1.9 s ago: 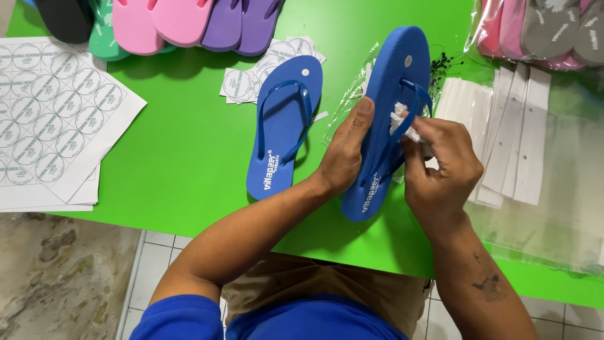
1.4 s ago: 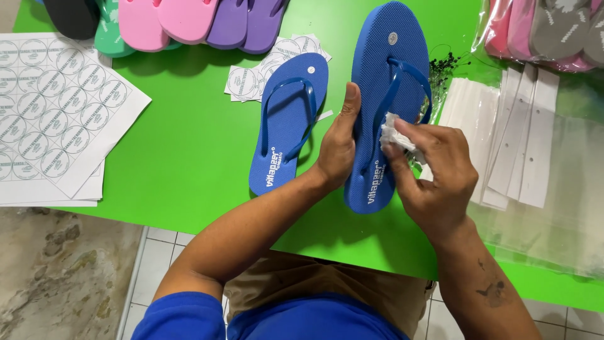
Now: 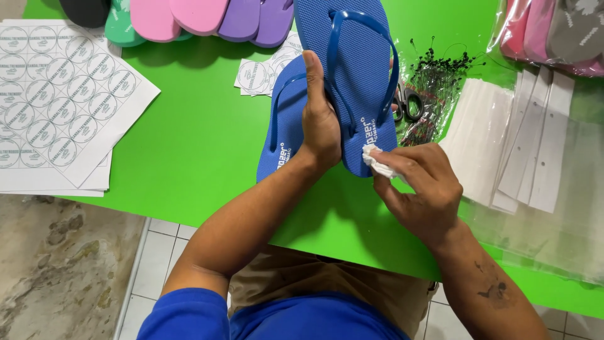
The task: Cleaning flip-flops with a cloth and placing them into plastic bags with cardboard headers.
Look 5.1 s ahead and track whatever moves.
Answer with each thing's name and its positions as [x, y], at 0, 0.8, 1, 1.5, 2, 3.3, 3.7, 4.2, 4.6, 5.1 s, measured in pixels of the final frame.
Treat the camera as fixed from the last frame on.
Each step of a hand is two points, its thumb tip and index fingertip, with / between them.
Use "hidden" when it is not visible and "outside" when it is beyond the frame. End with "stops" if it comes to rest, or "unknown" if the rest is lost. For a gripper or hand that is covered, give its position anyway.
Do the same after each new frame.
blue flip-flop: [355, 76] [387, 94] [387, 96] [400, 112] [407, 118] [384, 97] [362, 80] [380, 97] [397, 155] [400, 158]
crumpled white cloth: [379, 161] [422, 139] [407, 155] [427, 132] [418, 141] [401, 150] [370, 167] [437, 146] [509, 109] [509, 106]
left hand: [310, 58]/[365, 52] [413, 116]/[402, 94] [407, 121]/[391, 102] [390, 124]/[389, 128] [397, 131]/[387, 138] [365, 81]/[386, 67] [363, 67]/[373, 55] [393, 103]/[385, 85] [414, 136]/[417, 83] [415, 145]/[432, 84]
right hand: [377, 162]/[377, 150] [407, 138]/[413, 130] [397, 146]/[400, 136] [425, 128]/[425, 118] [414, 136]/[418, 124] [397, 147]/[399, 137] [371, 169]/[364, 159] [423, 141]/[434, 134] [497, 109]/[509, 98] [502, 109]/[510, 93]

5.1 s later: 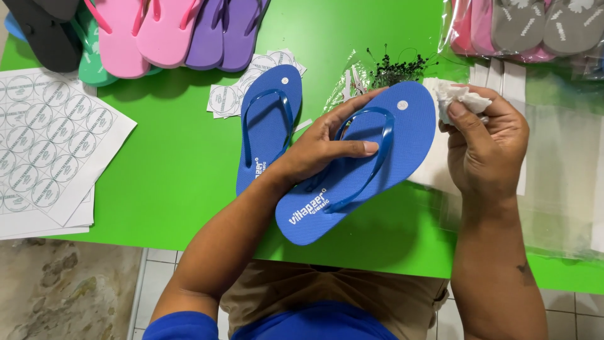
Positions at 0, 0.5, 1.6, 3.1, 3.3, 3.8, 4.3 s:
blue flip-flop: [363, 162] [363, 151] [321, 105] [300, 96] [291, 93] [345, 124] [347, 213]
crumpled white cloth: [460, 102] [443, 104] [409, 143] [371, 158] [377, 153] [453, 120] [403, 149]
left hand: [373, 149]/[384, 90] [369, 132]/[366, 74] [314, 82]/[283, 36] [283, 72]/[237, 45] [272, 75]/[223, 59] [239, 48]/[302, 62] [386, 184]/[373, 193]
right hand: [454, 105]/[459, 90] [431, 110]/[440, 101] [407, 145]/[410, 140] [363, 169]/[369, 157] [354, 162]/[374, 143] [448, 136]/[447, 119] [405, 158]/[397, 151]

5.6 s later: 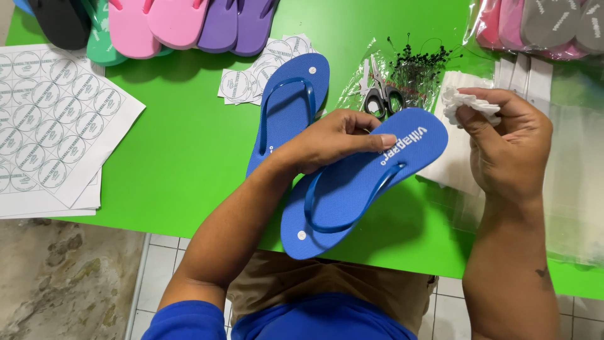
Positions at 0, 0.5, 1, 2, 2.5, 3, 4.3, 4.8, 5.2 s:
blue flip-flop: [357, 181] [365, 165] [366, 137] [315, 87] [321, 87] [402, 44] [384, 130] [426, 111] [420, 123]
blue flip-flop: [286, 118] [286, 118] [286, 118] [286, 118] [286, 118] [286, 118] [286, 118] [286, 118] [286, 132]
crumpled white cloth: [468, 107] [452, 108] [412, 137] [417, 141] [434, 118] hidden hidden hidden hidden
left hand: [391, 139]/[389, 147] [384, 113]/[383, 120] [365, 85]/[366, 91] [260, 49]/[268, 50] [256, 56]/[261, 57] [330, 71]/[323, 62] [378, 106]/[378, 84] [296, 91]/[301, 48] [267, 96]/[283, 80]
right hand: [457, 112]/[463, 96] [434, 117]/[451, 105] [402, 150]/[410, 137] [399, 149]/[418, 145] [421, 121]/[430, 113] [468, 108]/[449, 89] [425, 120]/[408, 121] [451, 104]/[445, 90] [443, 110]/[460, 85]

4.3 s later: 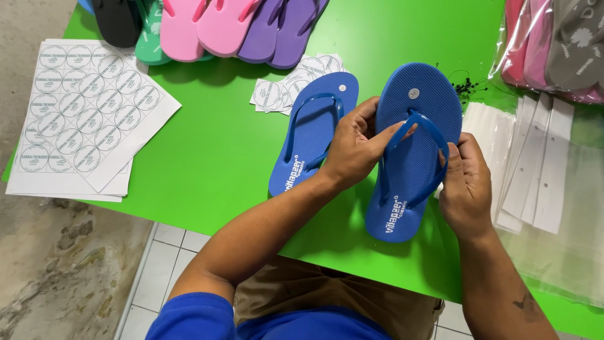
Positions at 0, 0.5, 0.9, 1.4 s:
blue flip-flop: [412, 151] [452, 137] [447, 148] [366, 173]
blue flip-flop: [310, 135] [310, 135] [320, 145] [301, 179]
left hand: [410, 128]/[410, 108] [328, 106]/[338, 68] [300, 109]/[316, 95] [286, 140]/[293, 128]
right hand: [451, 146]/[434, 145] [479, 133]/[473, 120] [473, 138]/[489, 116] [391, 158]/[397, 131]

